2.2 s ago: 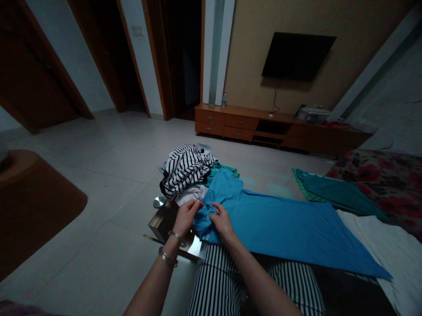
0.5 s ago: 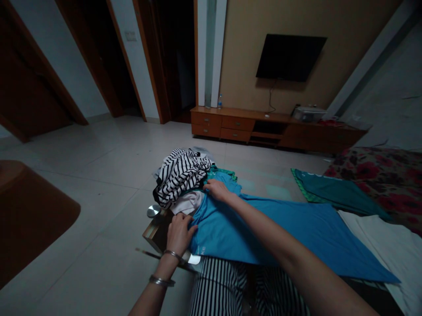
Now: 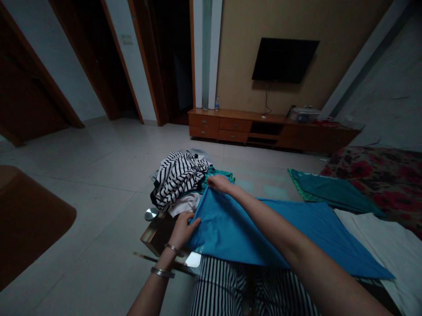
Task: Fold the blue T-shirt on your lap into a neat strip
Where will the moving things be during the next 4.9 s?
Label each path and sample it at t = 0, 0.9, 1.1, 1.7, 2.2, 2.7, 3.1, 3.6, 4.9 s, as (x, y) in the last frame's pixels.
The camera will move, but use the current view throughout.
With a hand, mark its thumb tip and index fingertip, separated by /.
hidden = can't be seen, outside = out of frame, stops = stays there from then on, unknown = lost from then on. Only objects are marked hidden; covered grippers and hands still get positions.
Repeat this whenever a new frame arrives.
blue T-shirt: (282, 223) (257, 227) (263, 224) (260, 226) (267, 231) (261, 232) (261, 230) (264, 231) (261, 233)
left hand: (200, 219)/(197, 223) (195, 213)/(194, 209) (223, 202)/(224, 202) (236, 210)/(237, 199) (237, 211)/(235, 203) (237, 211)/(235, 204) (236, 211)/(234, 204) (236, 211)/(235, 203) (226, 202)/(225, 194)
right hand: (210, 186)/(208, 186) (237, 176)/(235, 176) (236, 184)/(238, 183) (232, 177)/(232, 176) (242, 190)/(234, 185) (229, 186)/(230, 184) (238, 174)/(239, 179) (238, 182)/(238, 180) (219, 172)/(219, 170)

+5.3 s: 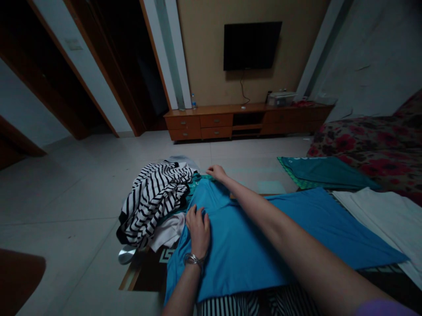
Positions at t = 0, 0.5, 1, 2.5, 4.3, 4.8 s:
blue T-shirt: (258, 241) (265, 237) (271, 239) (277, 231) (270, 226) (271, 229)
left hand: (206, 215)/(205, 209) (210, 217)/(209, 211) (216, 218)/(213, 207) (245, 189)/(244, 189) (250, 240)/(250, 221) (251, 240)/(249, 221)
right hand: (208, 173)/(208, 173) (227, 191)/(226, 189) (241, 187)/(238, 186) (256, 193)/(257, 192) unknown

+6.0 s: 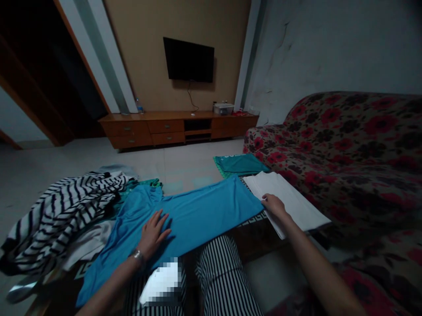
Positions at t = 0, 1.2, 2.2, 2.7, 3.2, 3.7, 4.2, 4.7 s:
blue T-shirt: (190, 219) (198, 255) (202, 247) (200, 246) (202, 246) (200, 243) (192, 251) (198, 249)
left hand: (168, 230)/(168, 217) outside/(101, 313) (150, 215)/(158, 207) (157, 208)/(165, 202) unknown
right hand: (262, 201)/(262, 198) (283, 238)/(283, 235) (237, 199)/(236, 195) (236, 200)/(234, 195) (238, 200)/(234, 195) (238, 200)/(236, 194) (240, 217)/(237, 208) (250, 235)/(246, 222)

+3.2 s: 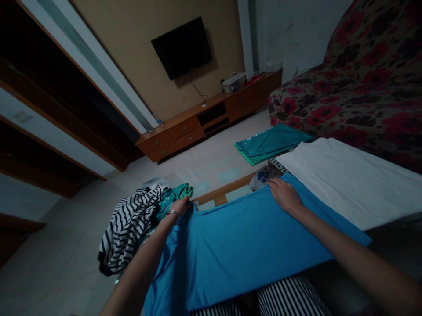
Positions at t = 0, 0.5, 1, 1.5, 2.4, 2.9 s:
blue T-shirt: (241, 246) (236, 246) (231, 253) (236, 253) (240, 252) (267, 227)
right hand: (272, 189)/(267, 183) (272, 190)/(268, 183) (279, 209)/(273, 199) (298, 232)/(289, 215) (365, 243)/(362, 246) (363, 235)/(366, 247)

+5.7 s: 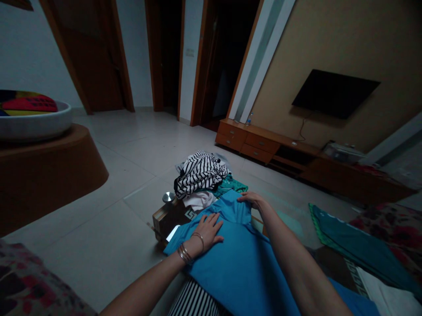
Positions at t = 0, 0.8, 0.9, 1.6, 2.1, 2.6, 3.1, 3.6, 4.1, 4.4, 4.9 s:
blue T-shirt: (254, 276) (285, 310) (280, 302) (303, 310) (307, 310) (309, 314) outside (311, 315) (302, 309) (301, 311) (293, 304)
left hand: (224, 240)/(224, 223) (209, 228)/(216, 222) (207, 223)/(213, 215) unknown
right hand: (236, 201)/(237, 197) (267, 254)/(258, 246) (262, 243)/(255, 235) (257, 238)/(250, 223) (254, 252)/(248, 242) (260, 253)/(256, 250) (260, 255)/(255, 253) (263, 245)/(256, 238) (250, 229)/(248, 222) stops

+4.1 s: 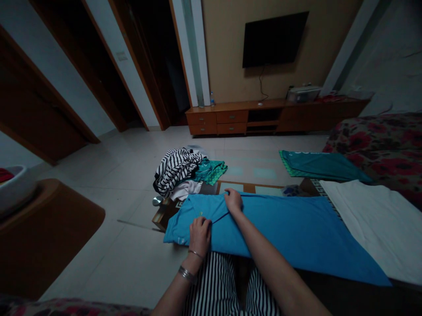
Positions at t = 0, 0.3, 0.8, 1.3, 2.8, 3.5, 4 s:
blue T-shirt: (273, 228) (272, 230) (272, 229) (272, 229) (260, 224) (291, 225) (297, 227)
left hand: (208, 228)/(212, 223) (198, 213)/(199, 209) (193, 194)/(189, 192) (193, 195)/(190, 192) (231, 196)/(230, 187) (329, 194)/(324, 189) (330, 194)/(326, 191)
right hand: (227, 195)/(226, 190) (228, 194)/(226, 189) (226, 194)/(226, 189) (229, 194)/(230, 188) (392, 273)/(388, 269) (389, 267)/(376, 272) outside/(410, 287)

